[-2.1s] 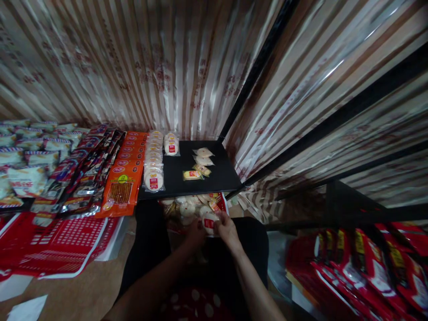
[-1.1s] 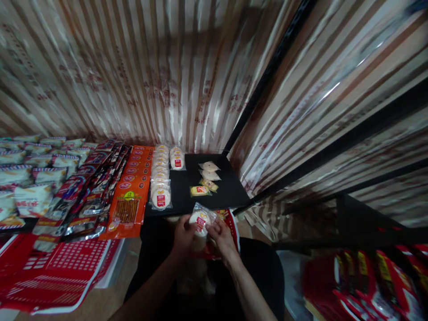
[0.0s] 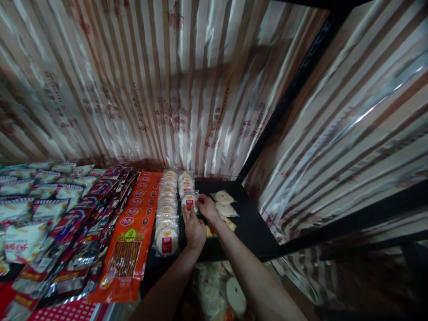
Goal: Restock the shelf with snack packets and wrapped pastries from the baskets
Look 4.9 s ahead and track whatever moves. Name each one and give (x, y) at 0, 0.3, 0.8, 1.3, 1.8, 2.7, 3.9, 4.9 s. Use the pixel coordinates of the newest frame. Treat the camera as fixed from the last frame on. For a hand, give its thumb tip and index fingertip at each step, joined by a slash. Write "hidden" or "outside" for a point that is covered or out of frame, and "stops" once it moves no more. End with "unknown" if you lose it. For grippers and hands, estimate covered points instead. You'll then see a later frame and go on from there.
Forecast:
round white pastry in clear wrapper with red label: hidden hidden hidden hidden (237, 301) outside (206, 254) (189, 211)
left hand: (196, 222)/(192, 206) (193, 218)/(190, 204) (194, 218)/(189, 205) (228, 285)/(231, 271) outside/(235, 309) (226, 318)/(229, 301) (196, 249)/(199, 245) (195, 227)/(191, 213)
right hand: (197, 202)/(194, 200) (195, 199)/(192, 197) (195, 199)/(195, 194) (228, 264)/(221, 256) (233, 313)/(236, 292) (249, 320)/(245, 306) (213, 248)/(211, 245) (196, 208)/(194, 208)

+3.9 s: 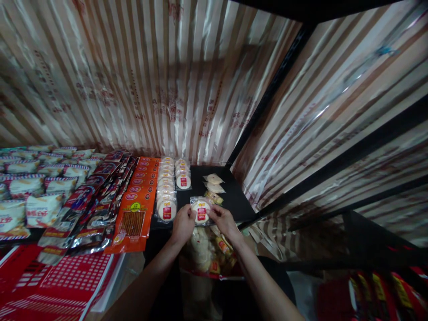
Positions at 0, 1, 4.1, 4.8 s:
round white pastry in clear wrapper with red label: (201, 211) (186, 186) stops
round white pastry in clear wrapper with red label: hidden hidden (211, 251) (201, 216)
left hand: (193, 213)/(195, 210) (191, 199)/(188, 189) (204, 248)/(202, 239) (193, 218)/(189, 200)
right hand: (206, 210)/(204, 210) (192, 186)/(190, 186) (223, 253)/(223, 252) (206, 215)/(204, 214)

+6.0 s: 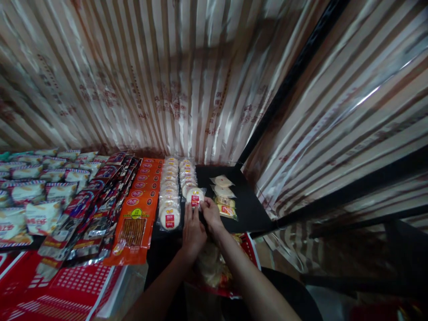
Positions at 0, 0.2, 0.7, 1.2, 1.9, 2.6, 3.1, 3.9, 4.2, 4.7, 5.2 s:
round white pastry in clear wrapper with red label: (223, 181) (223, 181) (223, 181) (223, 181) (230, 172) (197, 208) (192, 203) (190, 196) stops
round white pastry in clear wrapper with red label: (224, 192) (224, 192) (224, 192) (224, 192) (224, 192) (224, 192) (224, 192) (224, 192) (220, 190) (228, 180) (207, 211)
left hand: (198, 225)/(197, 206) (197, 224)/(195, 206) (198, 219)/(194, 204) (206, 222)/(208, 210) (207, 223)/(211, 215) (197, 235)/(197, 215) (197, 227)/(197, 212) (195, 216)/(194, 205) (192, 219)/(193, 204) (194, 220)/(197, 206) (196, 236)/(195, 218)
right hand: (200, 201)/(199, 199) (200, 199)/(197, 197) (198, 200)/(198, 195) (232, 189)/(230, 179) (238, 178)/(235, 176) (205, 215)/(202, 218) (201, 208)/(197, 211) (203, 210)/(200, 199) (219, 201)/(220, 190) (244, 181)/(241, 181) (221, 201)/(217, 203)

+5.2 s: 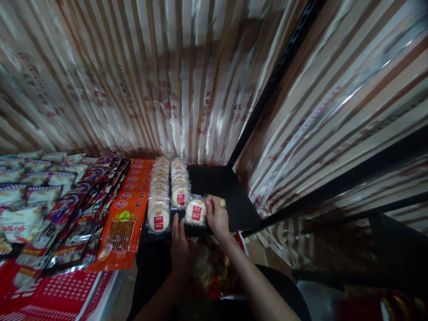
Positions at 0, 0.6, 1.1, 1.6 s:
round white pastry in clear wrapper with red label: (196, 211) (181, 205) (181, 206) (180, 202)
left hand: (185, 237)/(183, 219) (185, 234)/(185, 214) (185, 230)/(184, 212) (186, 225)/(183, 206)
right hand: (209, 201)/(206, 203) (192, 195)/(189, 196) (189, 200)/(190, 191) (187, 201)/(191, 191)

